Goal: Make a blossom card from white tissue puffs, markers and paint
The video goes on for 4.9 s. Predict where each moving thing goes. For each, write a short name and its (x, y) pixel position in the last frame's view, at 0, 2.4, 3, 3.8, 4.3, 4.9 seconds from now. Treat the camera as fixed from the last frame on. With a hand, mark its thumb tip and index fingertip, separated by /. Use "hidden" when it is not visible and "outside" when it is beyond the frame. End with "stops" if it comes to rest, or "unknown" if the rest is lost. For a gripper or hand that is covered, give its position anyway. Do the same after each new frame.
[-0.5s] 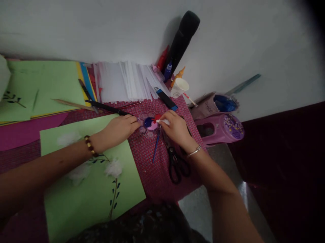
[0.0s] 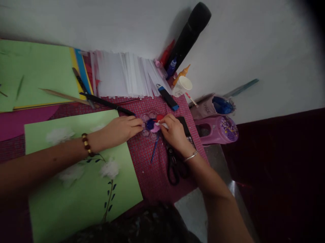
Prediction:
paint-stained white tissue: (161, 125) (156, 122) (154, 123) (165, 121) (172, 125) (164, 127)
left hand: (138, 130)/(143, 131) (139, 127)/(143, 130) (140, 127)/(143, 129) (141, 127)/(142, 129) (146, 128)/(148, 127) (170, 118)/(166, 117)
right hand: (160, 124)/(158, 125) (158, 123)/(155, 126) (155, 123)/(154, 127) (168, 117)/(165, 122) (171, 116)/(172, 114) (167, 120)/(168, 113)

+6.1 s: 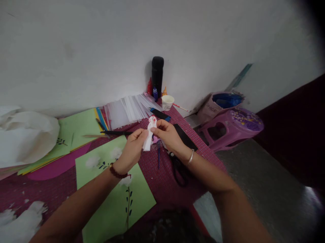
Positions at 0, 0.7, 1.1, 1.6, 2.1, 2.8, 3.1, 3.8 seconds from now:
paint-stained white tissue: (150, 133) (151, 132) (151, 131) (150, 136) (159, 132) (161, 119) (152, 124) (151, 126)
left hand: (151, 131)/(150, 136) (154, 133)/(150, 133) (147, 125)/(144, 133) (148, 124)/(146, 130) (145, 126)/(142, 120) (143, 126)/(144, 129) (151, 129)/(154, 125) (145, 125)/(148, 128)
right hand: (150, 129)/(155, 129) (151, 128)/(158, 131) (154, 126)/(154, 123) (152, 128)/(152, 129) (158, 124)/(157, 124) (159, 116)/(158, 118) (152, 126)/(151, 124) (151, 124)/(148, 124)

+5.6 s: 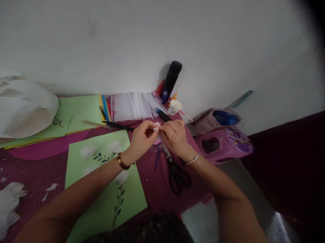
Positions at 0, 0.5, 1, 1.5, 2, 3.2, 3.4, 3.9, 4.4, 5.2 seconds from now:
paint-stained white tissue: (157, 128) (159, 141) (161, 137) (162, 129) hidden (154, 130) (163, 135) (171, 131) (166, 137) (163, 131)
left hand: (157, 130)/(156, 130) (157, 139)/(157, 142) (157, 132)/(158, 133) (146, 130)/(146, 132) (147, 131)/(147, 132) (146, 134)/(148, 132) (147, 132)/(148, 131) (149, 128)/(150, 132) (169, 136)/(166, 142) (163, 133)/(163, 135)
right hand: (160, 129)/(157, 130) (160, 137)/(152, 131) (161, 133)/(161, 134) (163, 127)/(163, 130) (154, 131)/(155, 134) (156, 128)/(156, 129) (161, 126)/(161, 128) (166, 122)/(169, 124) (169, 128)/(169, 129) (167, 136)/(167, 134)

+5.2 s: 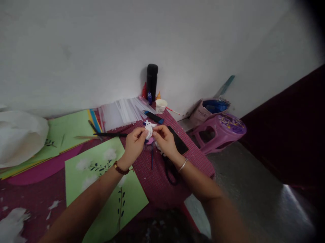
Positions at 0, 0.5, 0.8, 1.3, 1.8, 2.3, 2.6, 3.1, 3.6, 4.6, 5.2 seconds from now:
paint-stained white tissue: (149, 130) (153, 137) (153, 134) (158, 130) (158, 135) (155, 136) (152, 139) (150, 137) (149, 134) (149, 139) (156, 129)
left hand: (149, 131)/(150, 134) (158, 135)/(154, 140) (145, 128)/(147, 135) (155, 133)/(155, 134) (153, 143)/(158, 142) (150, 139)/(149, 142) (150, 137)/(148, 141) (151, 133)/(149, 134) (153, 136)/(151, 131) (150, 139)/(144, 143) (156, 131)/(152, 134)
right hand: (153, 133)/(153, 132) (157, 131)/(155, 130) (157, 132)/(161, 131) (159, 133)/(163, 131) (161, 129)/(162, 132) (160, 130)/(162, 133) (160, 131)/(156, 133) (152, 140)/(153, 134) (156, 138)/(150, 136) (165, 128)/(160, 119) (155, 132)/(153, 129)

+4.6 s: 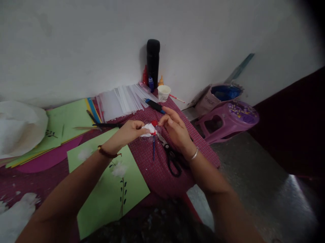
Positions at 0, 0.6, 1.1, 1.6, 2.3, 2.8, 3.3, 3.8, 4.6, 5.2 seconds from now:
paint-stained white tissue: (149, 130) (156, 120) (161, 122) (155, 124) (154, 123) (153, 123) (155, 119) (161, 122) (150, 136) (151, 130)
clear flower-shaped paint palette: (152, 133) (152, 133) (152, 133) (144, 131) (144, 131) (144, 132) (144, 133) (145, 137) (133, 138) (131, 134)
long black marker: (109, 125) (109, 125) (109, 125) (109, 125) (109, 125) (108, 128) (109, 134) stops
left hand: (150, 131)/(144, 135) (157, 121)/(152, 126) (139, 121)/(139, 124) (140, 127)/(143, 127) (140, 126)/(142, 127) (142, 129)/(142, 129) (143, 130)/(142, 130) (142, 129)/(143, 129) (139, 151)/(141, 150) (142, 141)/(144, 144)
right hand: (167, 118)/(160, 108) (155, 123)/(154, 120) (160, 123)/(162, 123) (156, 126)/(154, 126) (155, 126)/(154, 126) (153, 124)/(155, 125) (154, 120)/(157, 122) (159, 123)/(160, 122) (153, 135)/(150, 136) (146, 133)/(150, 129)

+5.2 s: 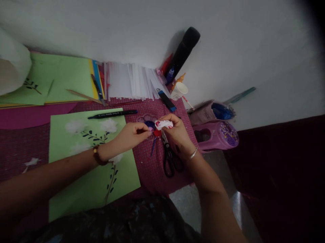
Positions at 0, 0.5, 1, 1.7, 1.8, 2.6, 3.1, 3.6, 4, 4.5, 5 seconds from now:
paint-stained white tissue: (164, 125) (160, 131) (158, 131) (156, 132) (157, 133) (159, 129) (157, 126) (154, 126) (156, 127) (160, 120) (154, 124)
left hand: (150, 132)/(150, 136) (154, 128)/(154, 129) (154, 134)/(154, 134) (154, 131)/(155, 131) (154, 131)/(155, 133) (157, 128)/(157, 128) (143, 137)/(143, 136) (145, 136)/(142, 139) stops
right hand: (158, 126)/(163, 123) (164, 130)/(158, 131) (161, 135)/(157, 131) (157, 133)/(158, 132) (158, 135)/(159, 132) (160, 131)/(161, 128) (159, 127)/(156, 128) (157, 127)/(154, 128) (160, 126)/(157, 127) (162, 120)/(161, 120) (156, 124)/(154, 125)

